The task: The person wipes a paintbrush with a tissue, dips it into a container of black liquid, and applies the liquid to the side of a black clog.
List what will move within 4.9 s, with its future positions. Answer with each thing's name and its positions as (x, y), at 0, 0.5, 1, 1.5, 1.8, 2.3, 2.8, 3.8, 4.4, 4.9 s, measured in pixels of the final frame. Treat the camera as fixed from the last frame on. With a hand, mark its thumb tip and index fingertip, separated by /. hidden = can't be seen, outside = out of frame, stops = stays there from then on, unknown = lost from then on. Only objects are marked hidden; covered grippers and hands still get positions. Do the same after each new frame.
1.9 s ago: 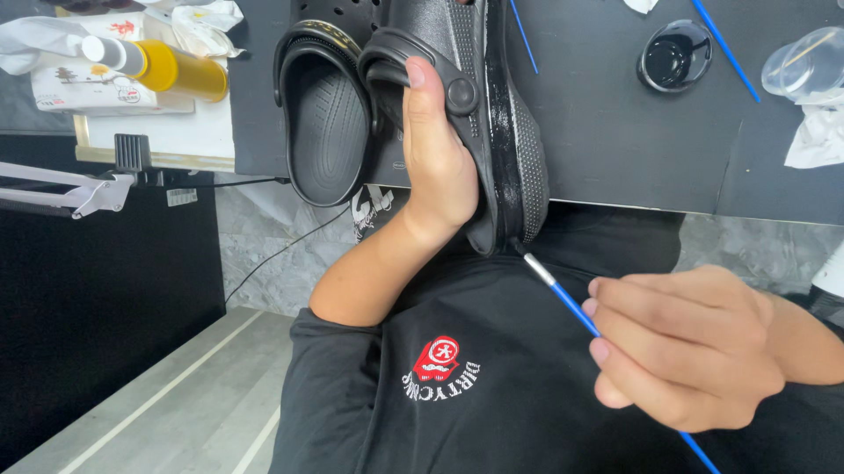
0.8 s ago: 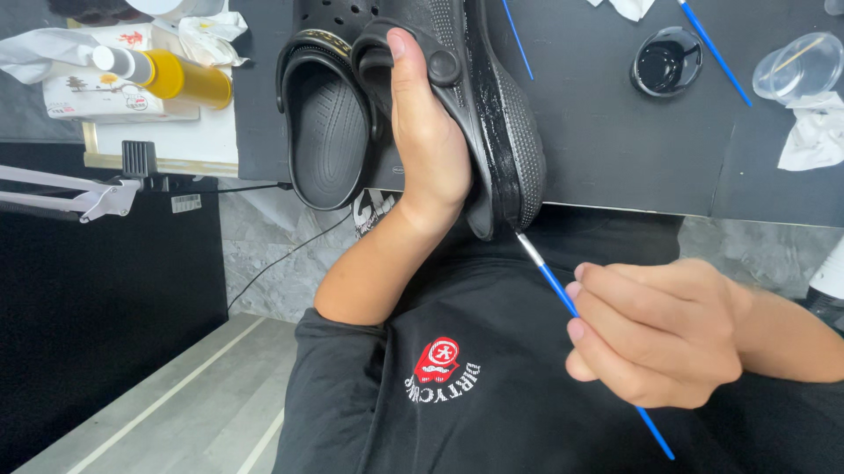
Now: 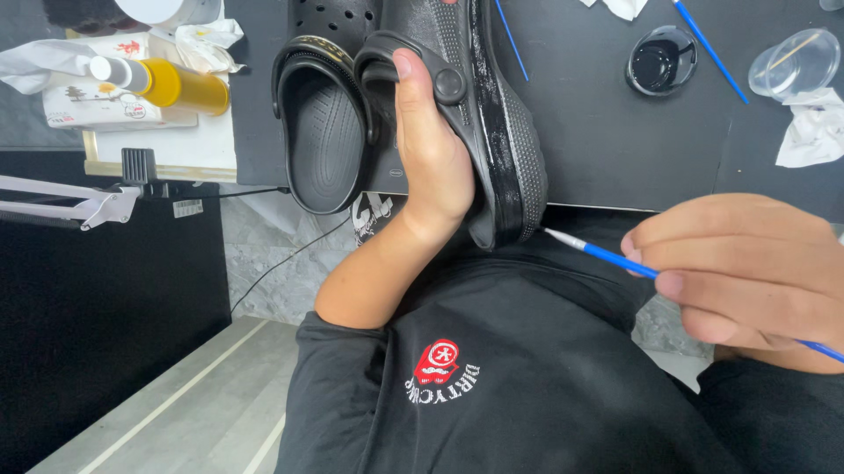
black clog with plain strap: (472, 76) (476, 95) (483, 111) (503, 134) (524, 137) (532, 144) stops
blue paintbrush: (655, 274) (681, 263) (658, 257) (684, 223) (758, 182) (736, 221) (707, 249) (711, 251) (678, 279) (649, 289)
left hand: (397, 65)/(466, 41) (416, 110)/(497, 100) (434, 146)/(518, 137) (453, 192)/(524, 144) (464, 212)/(538, 188) (466, 219)/(538, 189) (469, 223)/(538, 182) (477, 229)/(541, 193) (477, 233)/(544, 196) (473, 225)/(544, 189)
right hand: (679, 335)/(660, 282) (724, 298)/(673, 257) (698, 278)/(662, 239) (766, 235)/(705, 212) (842, 212)/(759, 182) (772, 228)/(734, 206) (742, 259)/(723, 232) (759, 273)/(733, 240) (668, 260)/(689, 269) (636, 357)/(651, 296)

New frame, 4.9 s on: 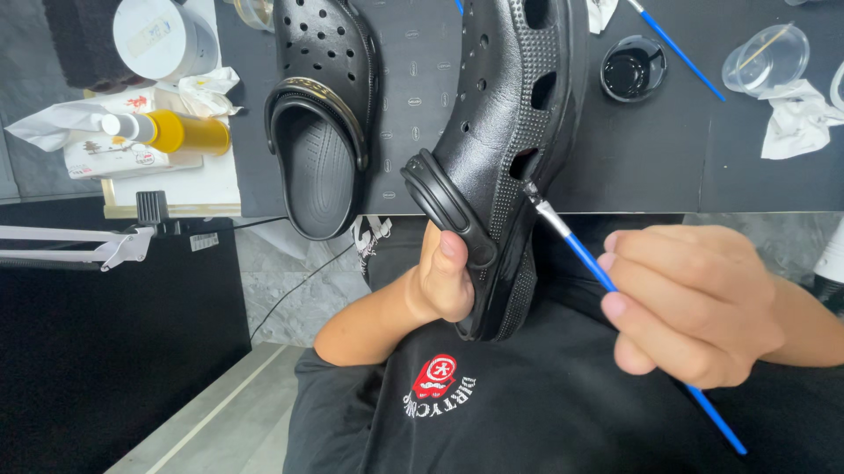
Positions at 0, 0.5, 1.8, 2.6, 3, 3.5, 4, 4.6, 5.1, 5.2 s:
black clog with plain strap: (504, 163) (496, 156) (467, 144) (471, 148) (461, 141) (443, 130) (440, 125) (433, 115) (424, 108) (421, 109)
blue paintbrush: (615, 291) (578, 330) (561, 347) (594, 278) (573, 295) (564, 337) (572, 339) (534, 344) (523, 342) (524, 345)
left hand: (448, 240)/(519, 199) (443, 222)/(513, 201) (430, 181)/(500, 189) (432, 187)/(506, 191) (419, 174)/(482, 166) (405, 152)/(465, 153) (401, 149)/(451, 130) (383, 125)/(445, 131) (357, 106)/(412, 64) (352, 104)/(407, 62)
right hand: (606, 358)/(617, 298) (589, 393)/(596, 332) (574, 406)/(579, 346) (593, 327)/(588, 268) (585, 369)/(578, 296) (595, 406)/(578, 335) (569, 394)/(577, 340) (534, 394)/(548, 346) (519, 382)/(533, 343) (524, 383)/(535, 349)

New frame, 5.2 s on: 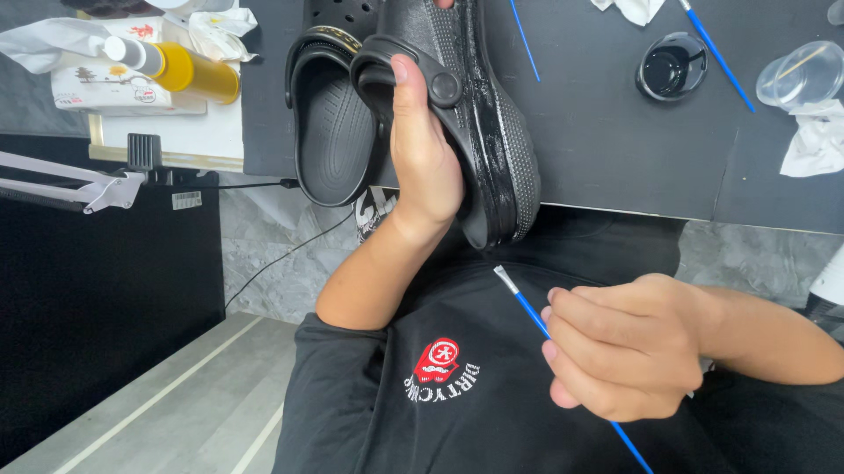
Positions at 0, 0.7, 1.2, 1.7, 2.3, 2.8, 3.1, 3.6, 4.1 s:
black clog with plain strap: (464, 79) (469, 67) (533, 122) (540, 133) (552, 150) (546, 156) (542, 166) (519, 153) (502, 161)
blue paintbrush: (551, 338) (677, 272) (713, 200) (727, 230) (772, 213) (790, 223) outside outside outside
left hand: (393, 63)/(456, 26) (393, 73)/(468, 44) (465, 198)/(534, 176) (476, 221)/(546, 183) (482, 232)/(546, 179) (477, 236)/(540, 204) (475, 233)/(536, 209) (473, 181)/(528, 168) (444, 171)/(492, 154)
right hand: (548, 377)/(563, 343) (756, 309)/(698, 258) (801, 211)/(731, 183) (809, 255)/(742, 211) outside/(798, 199) outside/(812, 202) outside outside outside

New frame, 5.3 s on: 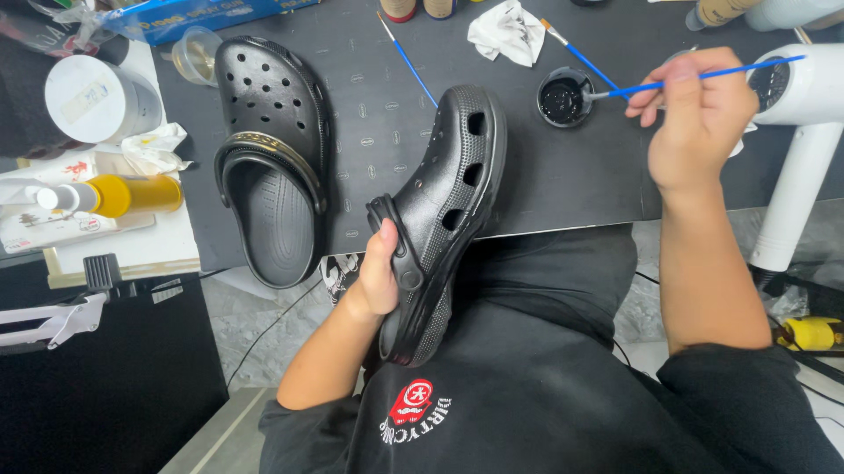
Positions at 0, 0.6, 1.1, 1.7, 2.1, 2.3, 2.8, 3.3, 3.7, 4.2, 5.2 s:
black clog with plain strap: (435, 221) (449, 242) (450, 251) (450, 254) (451, 253) (451, 254) (451, 257) (451, 255) (456, 262) (452, 263) (450, 267)
blue paintbrush: (679, 80) (653, 201) (649, 221) (623, 267) (631, 272) (629, 257) (652, 253) (605, 276) (647, 250) (682, 199) (701, 183)
left hand: (384, 219)/(442, 208) (388, 245)/(455, 226) (386, 258)/(455, 241) (380, 262)/(454, 238) (378, 262)/(456, 239) (378, 260)/(455, 241) (382, 265)/(455, 236) (385, 267)/(462, 232) (384, 277)/(460, 234) (382, 277)/(457, 240) (373, 282)/(453, 247)
right hand: (685, 44)/(667, 63) (698, 189)/(664, 193) (692, 214)/(653, 205) (664, 282)/(628, 251) (686, 284)/(655, 252) (673, 273)/(653, 233) (693, 269)/(678, 241) (634, 283)/(616, 256) (699, 263)/(673, 231) (719, 215)/(679, 197) (718, 176)/(677, 175)

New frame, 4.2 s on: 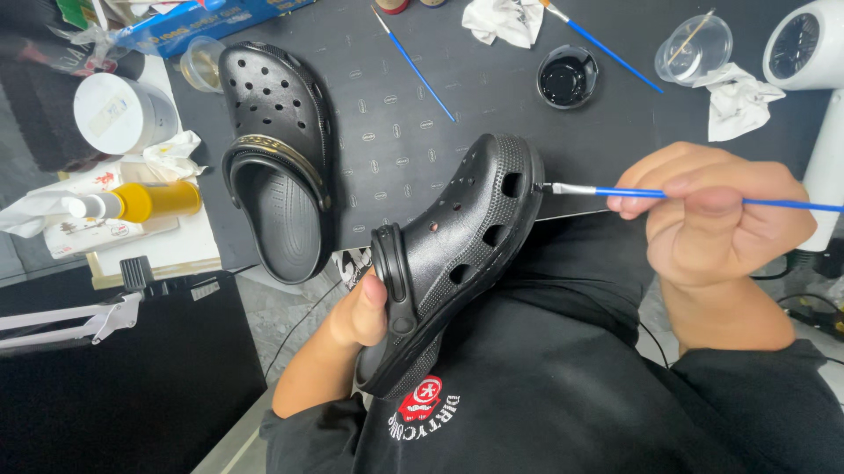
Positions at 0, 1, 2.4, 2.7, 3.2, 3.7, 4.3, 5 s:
blue paintbrush: (670, 195) (691, 177) (645, 247) (637, 274) (629, 284) (625, 266) (635, 261) (573, 296)
left hand: (373, 282)/(453, 239) (367, 286)/(451, 245) (345, 275)/(440, 241) (343, 282)/(442, 242) (342, 287)/(439, 244) (339, 289)/(438, 242) (336, 283)/(431, 241) (346, 286)/(434, 237)
right hand: (706, 212)/(670, 191) (707, 169)/(668, 168) (663, 268)/(643, 230) (670, 306)/(645, 262) (660, 288)/(640, 263) (681, 261)/(646, 242) (659, 263)/(636, 247) (599, 313)/(579, 282)

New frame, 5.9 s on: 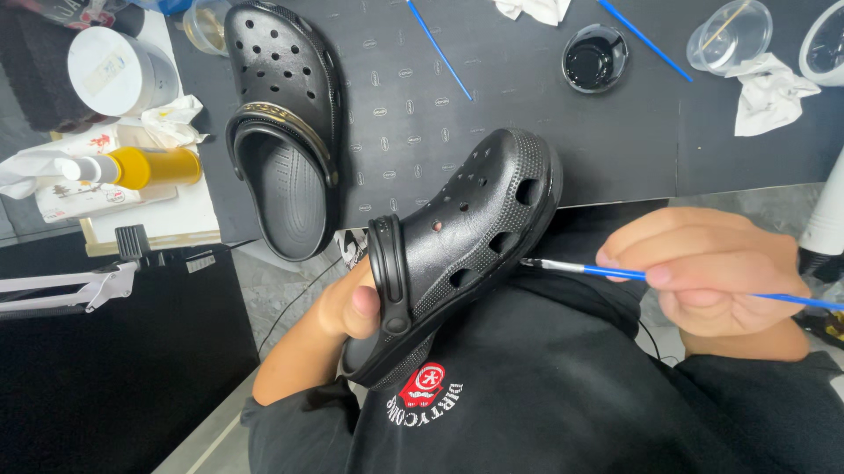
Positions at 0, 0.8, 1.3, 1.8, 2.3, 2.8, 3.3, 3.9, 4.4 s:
blue paintbrush: (653, 276) (721, 215) (725, 225) (727, 202) (725, 205) (698, 246) (714, 226) (710, 239) (656, 290)
left hand: (359, 299)/(455, 231) (355, 322)/(460, 255) (360, 319)/(459, 254) (362, 319)/(459, 257) (362, 305)/(458, 252) (367, 315)/(469, 247) (370, 324)/(464, 251) (369, 319)/(466, 251) (372, 309)/(466, 241)
right hand: (696, 279)/(667, 251) (781, 224)/(736, 199) (782, 228)/(725, 202) (775, 197)/(720, 187) (767, 210)/(717, 190) (726, 265)/(690, 229) (748, 241)/(716, 205) (760, 242)/(725, 207) (682, 295)/(654, 263)

